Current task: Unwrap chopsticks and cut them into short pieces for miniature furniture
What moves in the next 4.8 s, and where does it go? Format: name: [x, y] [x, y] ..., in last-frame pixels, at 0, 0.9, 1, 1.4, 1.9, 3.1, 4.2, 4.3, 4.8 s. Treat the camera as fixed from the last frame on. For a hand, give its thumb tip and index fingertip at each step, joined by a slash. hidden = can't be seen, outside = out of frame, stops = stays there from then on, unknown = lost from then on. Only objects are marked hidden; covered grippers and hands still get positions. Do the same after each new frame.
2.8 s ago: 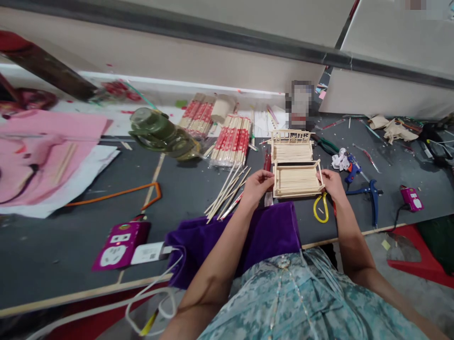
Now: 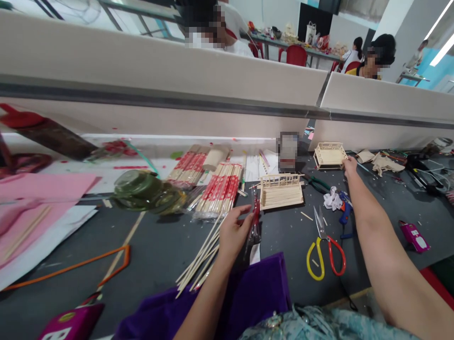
left hand: [253, 213]/[252, 208] [266, 201]/[263, 197] [266, 201]/[264, 197] [261, 205]/[257, 198] [246, 210]/[244, 201] [251, 211]/[249, 202] [260, 213]/[257, 202] [260, 213]/[257, 202] [263, 207]/[260, 198]

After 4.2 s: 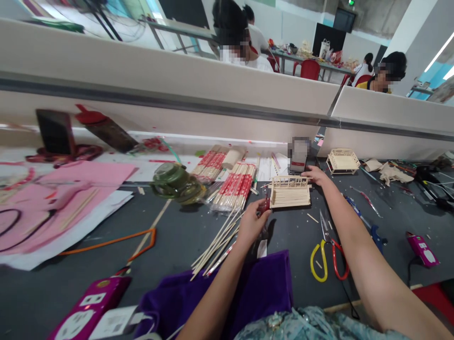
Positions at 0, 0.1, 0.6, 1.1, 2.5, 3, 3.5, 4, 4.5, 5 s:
miniature chopstick bench with railed back: [290, 192] [290, 192] [290, 192] [294, 189] [299, 187] stops
bunch of bare wooden chopsticks: [216, 243] [216, 243] [216, 243] [216, 243] [216, 243] [216, 243] [226, 230] [232, 227] [275, 229] [288, 226]
left hand: [269, 211]/[267, 201] [269, 211]/[266, 201] [272, 206]/[269, 197] [277, 202]/[277, 193] unknown
right hand: [301, 175]/[300, 169] [302, 174]/[302, 168] [312, 171]/[312, 166] [315, 190]/[312, 182] [315, 290]/[300, 274] [346, 232]/[338, 227] [307, 259]/[300, 255] [282, 263]/[270, 258] [274, 243]/[275, 218] [281, 231]/[273, 231]

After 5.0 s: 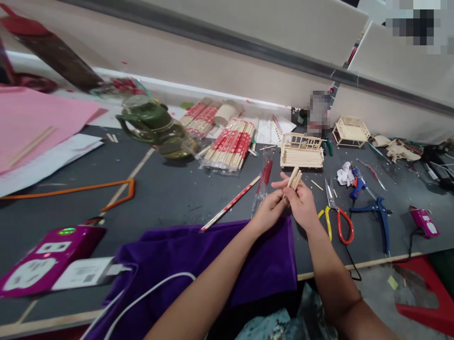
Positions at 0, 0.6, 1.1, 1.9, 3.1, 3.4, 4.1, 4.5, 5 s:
bunch of bare wooden chopsticks: [292, 183] [295, 181] [249, 165] [290, 184] [296, 183] [298, 183] [304, 185] [299, 177] [296, 175]
left hand: [293, 197]/[294, 199] [291, 198]/[289, 205] [264, 178]/[266, 181] [294, 197]/[299, 208] [296, 201]/[298, 206] [297, 200]/[297, 208] [293, 200]/[302, 206] [296, 201]/[296, 207] [295, 198]/[295, 205]
right hand: [284, 187]/[274, 187] [284, 186]/[274, 190] [308, 176]/[305, 175] [283, 190]/[280, 186] [290, 188]/[287, 188] [293, 185]/[294, 183] [307, 177]/[309, 176] [292, 181]/[293, 178] [293, 180]/[293, 176]

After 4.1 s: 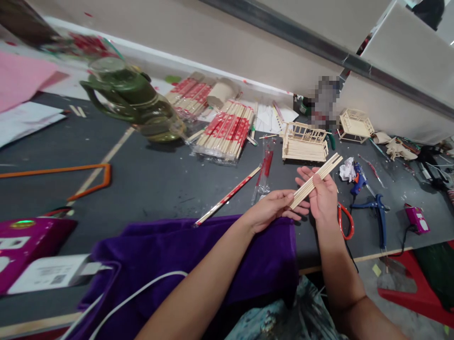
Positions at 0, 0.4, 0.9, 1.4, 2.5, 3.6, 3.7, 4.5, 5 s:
bunch of bare wooden chopsticks: [315, 181] [311, 172] [307, 170] [276, 155] [223, 180] [213, 187] stops
left hand: [299, 196]/[306, 202] [302, 196]/[300, 203] [301, 194]/[299, 201] [271, 174]/[273, 181] [205, 194]/[200, 195] [259, 135]/[260, 137] [260, 135]/[261, 137] [326, 184]/[325, 189] [314, 184]/[312, 184]
right hand: [314, 173]/[315, 171] [299, 176]/[300, 173] [299, 175]/[298, 170] [302, 174]/[301, 172] [302, 209]/[295, 210] [285, 198]/[274, 199] [284, 198]/[273, 199] [338, 184]/[332, 179] [358, 131]/[359, 134]

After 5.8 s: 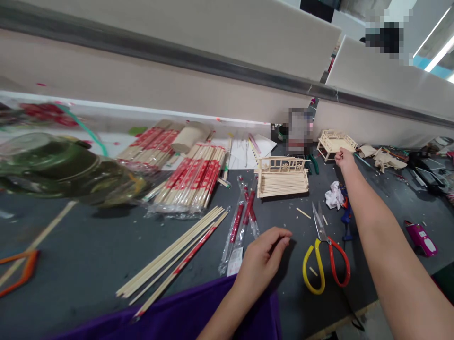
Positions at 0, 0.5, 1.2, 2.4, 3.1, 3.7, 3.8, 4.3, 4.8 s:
miniature chopstick bench with lattice sides: [336, 145] [359, 143] [272, 250] [272, 266] stops
left hand: [288, 238]/[292, 240] [291, 230]/[291, 221] [273, 288]/[270, 261] [291, 306]/[276, 255] [288, 300]/[279, 253] [284, 296]/[275, 265] [284, 296]/[275, 265] [284, 299]/[274, 269] [283, 300]/[274, 270]
right hand: [343, 141]/[340, 144] [373, 148]/[381, 154] [298, 247]/[304, 257] [304, 255]/[304, 249] [308, 254]/[302, 245] [310, 251]/[299, 250] [308, 253]/[298, 252] [305, 257]/[298, 257] [304, 257]/[294, 262]

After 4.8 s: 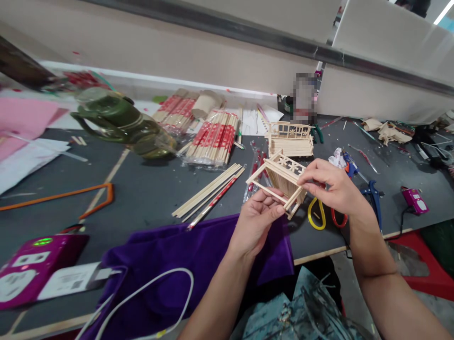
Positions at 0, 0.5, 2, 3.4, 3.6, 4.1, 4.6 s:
miniature chopstick bench with lattice sides: [279, 181] [280, 182] [279, 183] [271, 170] [300, 146] [341, 113] [337, 109]
short cut chopstick piece: hidden hidden hidden [234, 193] [245, 157] [260, 148] [259, 151]
left hand: [288, 208]/[281, 196] [288, 207]/[280, 196] [269, 207]/[263, 204] [234, 202]/[238, 206] [255, 166]/[256, 176] [265, 154]/[262, 163] [261, 156]/[262, 161]
right hand: [304, 185]/[296, 187] [304, 187]/[296, 189] [303, 188]/[297, 191] [309, 187]/[311, 174] [333, 167]/[335, 157] [356, 123]/[359, 120] [354, 120]/[355, 113]

